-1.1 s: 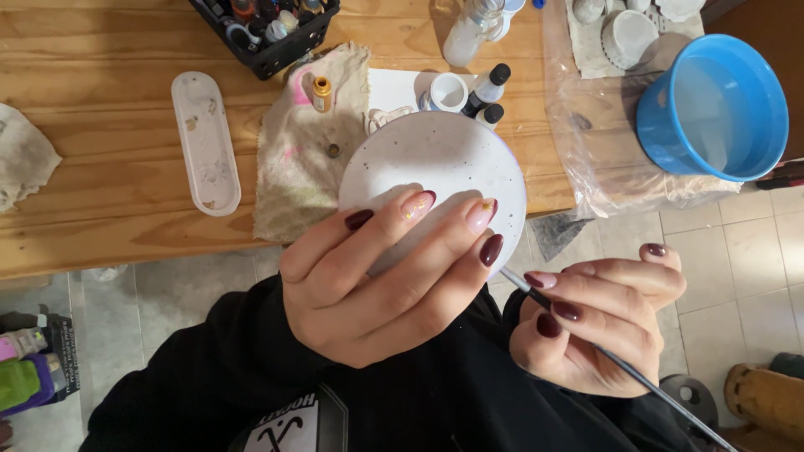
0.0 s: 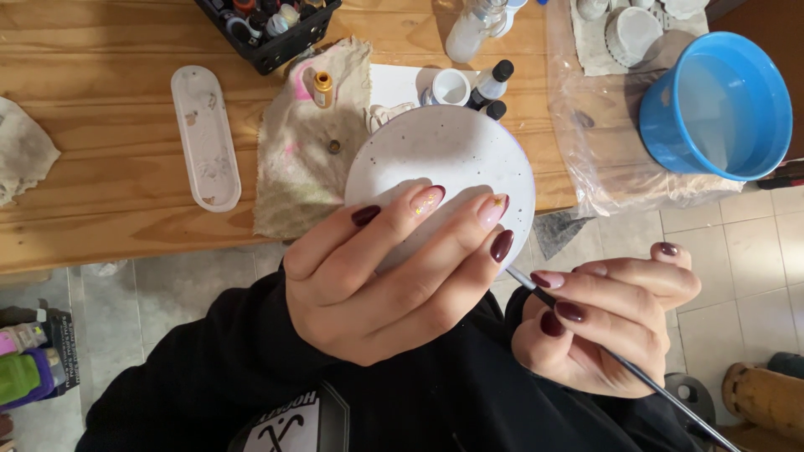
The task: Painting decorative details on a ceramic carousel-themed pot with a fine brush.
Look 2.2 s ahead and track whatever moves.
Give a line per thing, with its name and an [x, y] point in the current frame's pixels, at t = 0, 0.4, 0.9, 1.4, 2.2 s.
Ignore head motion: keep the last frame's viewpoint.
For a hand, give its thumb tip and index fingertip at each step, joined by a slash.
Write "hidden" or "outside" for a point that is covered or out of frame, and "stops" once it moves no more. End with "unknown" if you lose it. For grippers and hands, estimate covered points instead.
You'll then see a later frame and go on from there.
white speckled ceramic pot: [441, 191] [441, 189] [434, 188] [426, 187] [423, 184]
fine paintbrush: [621, 359] [606, 361] [597, 360] [593, 359] [584, 360]
left hand: [472, 247]/[486, 247] [472, 244]/[481, 247] [462, 239]/[478, 237] [460, 239]/[479, 231] [453, 237]/[470, 230]
right hand: [551, 297]/[574, 304] [540, 294]/[562, 311] [531, 297]/[552, 312] [535, 301]/[555, 307] [519, 301]/[543, 309]

